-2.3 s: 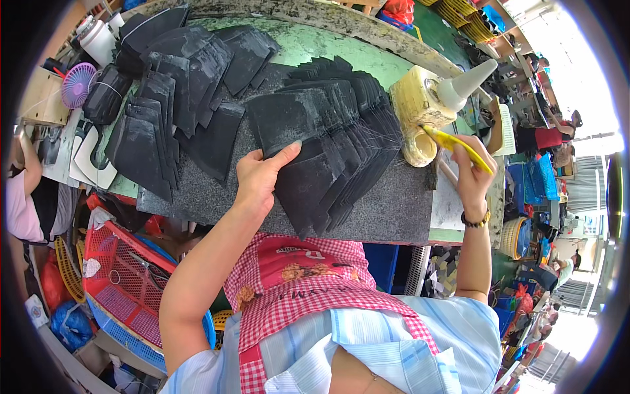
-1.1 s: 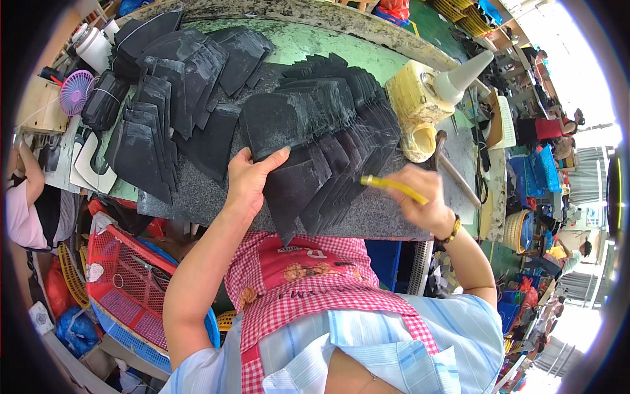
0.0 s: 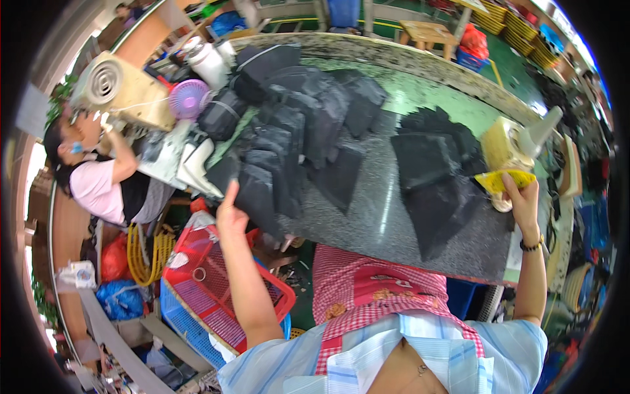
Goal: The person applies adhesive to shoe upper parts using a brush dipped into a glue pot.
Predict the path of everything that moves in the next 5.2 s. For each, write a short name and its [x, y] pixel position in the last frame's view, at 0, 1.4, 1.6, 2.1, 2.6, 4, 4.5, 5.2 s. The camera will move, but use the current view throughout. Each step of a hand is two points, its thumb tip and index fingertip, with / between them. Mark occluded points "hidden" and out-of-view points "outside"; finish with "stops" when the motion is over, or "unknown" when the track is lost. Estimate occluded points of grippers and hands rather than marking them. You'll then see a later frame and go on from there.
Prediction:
yellow glue brush: [502, 180] [459, 154] [454, 159] [478, 139] [477, 133] [443, 172] [459, 165] [486, 170]
bunch of black shoe upper pieces: [246, 192] [266, 190] stops
bunch of black shoe upper pieces: [433, 189] [416, 190] [414, 192] [415, 189] [413, 187] [407, 192] stops
left hand: [234, 182]/[237, 178] [417, 185]/[393, 183] [417, 185]/[398, 183] [413, 185]/[395, 181] [413, 185]/[400, 181] [407, 188]/[393, 182] [407, 186]/[394, 180] [400, 192]/[392, 183]
right hand: [505, 175]/[502, 176] [451, 146]/[444, 141] [455, 167]/[449, 160] [473, 141]/[466, 138] [473, 134]/[469, 130] [445, 169]/[446, 166] [469, 150]/[469, 145] [486, 163]/[483, 160]

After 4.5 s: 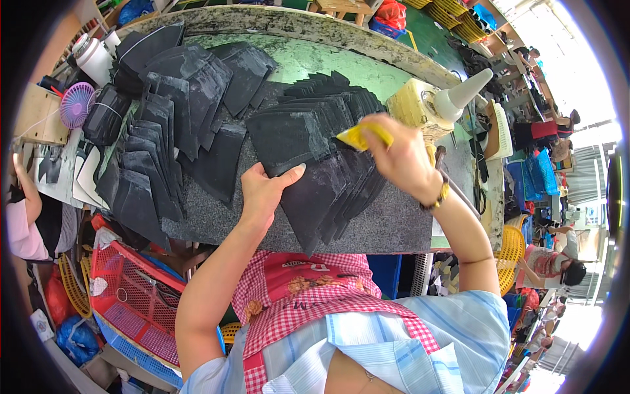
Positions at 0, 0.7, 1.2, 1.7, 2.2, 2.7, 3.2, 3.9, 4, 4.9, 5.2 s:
yellow glue brush: [362, 136] [398, 140] [404, 159] [414, 161] [413, 169] [431, 153] [433, 165] [424, 139] [375, 115] [431, 159] [383, 156]
bunch of black shoe upper pieces: [303, 170] [301, 174] [300, 163] [339, 20] [284, 56] [304, 58] stops
bunch of black shoe upper pieces: hidden hidden hidden [335, 151] [335, 151] [347, 154] [350, 160] [340, 157] [332, 161] [333, 157] [322, 163]
left hand: [302, 165]/[288, 160] [294, 173]/[286, 163] [279, 165]/[281, 146] [300, 1]/outside [288, 55]/[288, 58] [303, 138]/[286, 141] [306, 154]/[291, 149] [317, 152]/[300, 149] [318, 153]/[299, 151] [314, 152]/[294, 149] [310, 154]/[289, 151]
right hand: [375, 119]/[374, 113] [397, 131]/[394, 129] [407, 153]/[402, 149] [415, 156]/[409, 153] [424, 167]/[419, 163] [430, 155]/[432, 148] [430, 169]/[432, 158] [430, 131]/[417, 130] [378, 110]/[371, 113] [436, 159]/[435, 154] [384, 152]/[377, 154]

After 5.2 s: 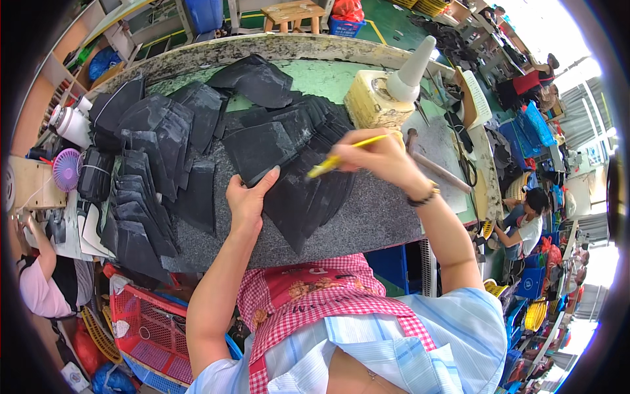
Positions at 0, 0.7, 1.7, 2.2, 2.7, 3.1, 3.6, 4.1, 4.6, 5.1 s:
yellow glue brush: [341, 157] [304, 121] [341, 171] [404, 141] [415, 120] [417, 153] [299, 95] [293, 85] [351, 178] [354, 145]
bunch of black shoe upper pieces: [285, 177] [285, 179] [283, 177] [230, 80] [253, 89] stops
bunch of black shoe upper pieces: hidden hidden hidden [302, 166] [306, 164] [296, 168] [289, 174] stops
left hand: [277, 170]/[260, 171] [280, 171]/[264, 172] [277, 169]/[259, 166] [215, 70]/[214, 72] [296, 162]/[282, 164] [279, 159]/[275, 169] [273, 166]/[268, 173] stops
right hand: [339, 152]/[337, 156] [293, 118]/[304, 121] [342, 174]/[347, 170] [412, 130]/[407, 140] [407, 115]/[409, 119] [413, 143]/[412, 151] [293, 95]/[306, 101] [284, 80]/[298, 88] [345, 173]/[349, 168] [352, 141]/[351, 140]

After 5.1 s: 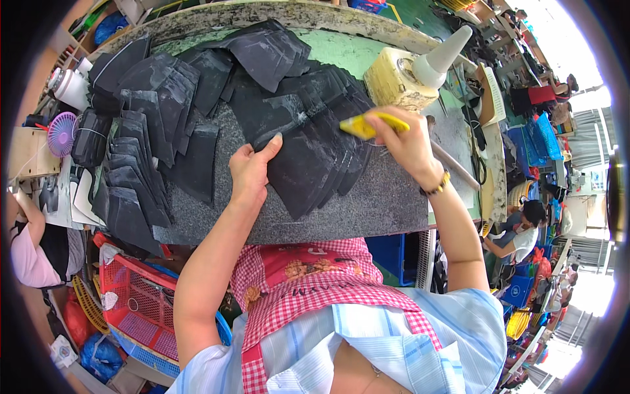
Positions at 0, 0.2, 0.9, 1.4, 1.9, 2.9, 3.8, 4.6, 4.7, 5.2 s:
yellow glue brush: [372, 124] [347, 115] [331, 96] [323, 109] [440, 135] [424, 136] [367, 92] [340, 61] [325, 69] [323, 84]
bunch of black shoe upper pieces: [295, 148] [294, 147] [292, 146] [289, 142] [251, 61] [245, 71] stops
bunch of black shoe upper pieces: hidden hidden hidden hidden [342, 140] [323, 144] [315, 151] [310, 151] stops
left hand: [281, 139]/[273, 144] [280, 141]/[271, 144] [282, 141]/[275, 144] [282, 138]/[273, 141] [225, 66]/[224, 55] [304, 139]/[290, 141] [302, 145]/[293, 145] [292, 146]/[285, 146] stops
right hand: [371, 120]/[370, 119] [339, 104]/[343, 102] [319, 98]/[324, 95] [327, 113]/[326, 103] [440, 130]/[434, 132] [423, 136]/[424, 131] [362, 78]/[361, 91] [330, 58]/[335, 64] [322, 57]/[327, 64] [326, 89]/[320, 87]

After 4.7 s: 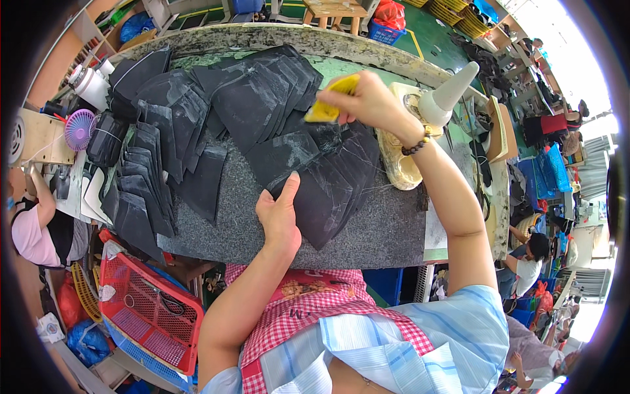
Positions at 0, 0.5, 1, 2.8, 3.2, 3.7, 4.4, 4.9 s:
yellow glue brush: [331, 100] [326, 117] [361, 181] [373, 89] [437, 152] [427, 166] [436, 183] [388, 167]
bunch of black shoe upper pieces: [310, 180] [308, 182] [308, 179] [298, 194] [226, 130] stops
bunch of black shoe upper pieces: hidden hidden hidden hidden [331, 162] [329, 161] [306, 187] [313, 196]
left hand: [295, 175]/[289, 174] [296, 172]/[290, 172] [296, 169]/[290, 171] [288, 195]/[280, 182] [201, 138]/[198, 134] [328, 143]/[309, 146] [293, 177]/[278, 172] [291, 183]/[290, 180]
right hand: [327, 89]/[334, 95] [328, 122]/[324, 119] [363, 192]/[363, 179] [370, 78]/[370, 82] [445, 144]/[437, 144] [427, 159]/[428, 159] [439, 176]/[434, 176] [387, 162]/[383, 163]

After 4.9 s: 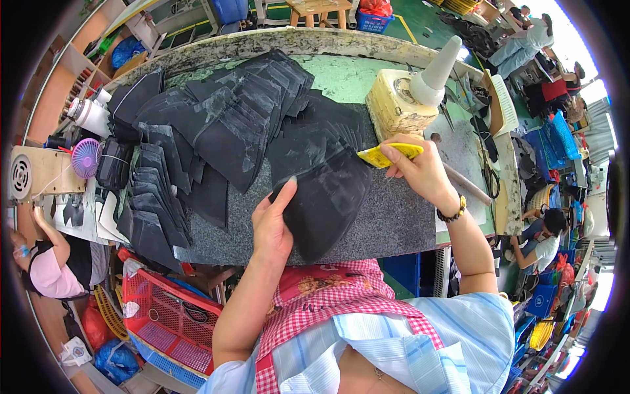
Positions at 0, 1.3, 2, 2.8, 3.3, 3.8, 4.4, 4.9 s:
yellow glue brush: [388, 155] [346, 138] [388, 165] [339, 100] [430, 130] [438, 162] [358, 124] [359, 124]
bunch of black shoe upper pieces: [317, 192] [313, 189] [320, 192] [305, 198] [215, 169] stops
bunch of black shoe upper pieces: hidden hidden hidden hidden [325, 168] [320, 180] [313, 185] [313, 176]
left hand: [294, 182]/[294, 180] [299, 188]/[293, 187] [296, 183]/[290, 181] [301, 212]/[295, 202] [264, 183]/[234, 174] [308, 172]/[284, 167] [298, 175]/[275, 169] [304, 174]/[269, 163]
right hand: [385, 149]/[382, 151] [347, 142]/[343, 138] [387, 184]/[384, 175] [334, 95]/[344, 102] [429, 119]/[426, 120] [438, 154]/[435, 154] [353, 116]/[351, 120] [352, 120]/[352, 125]

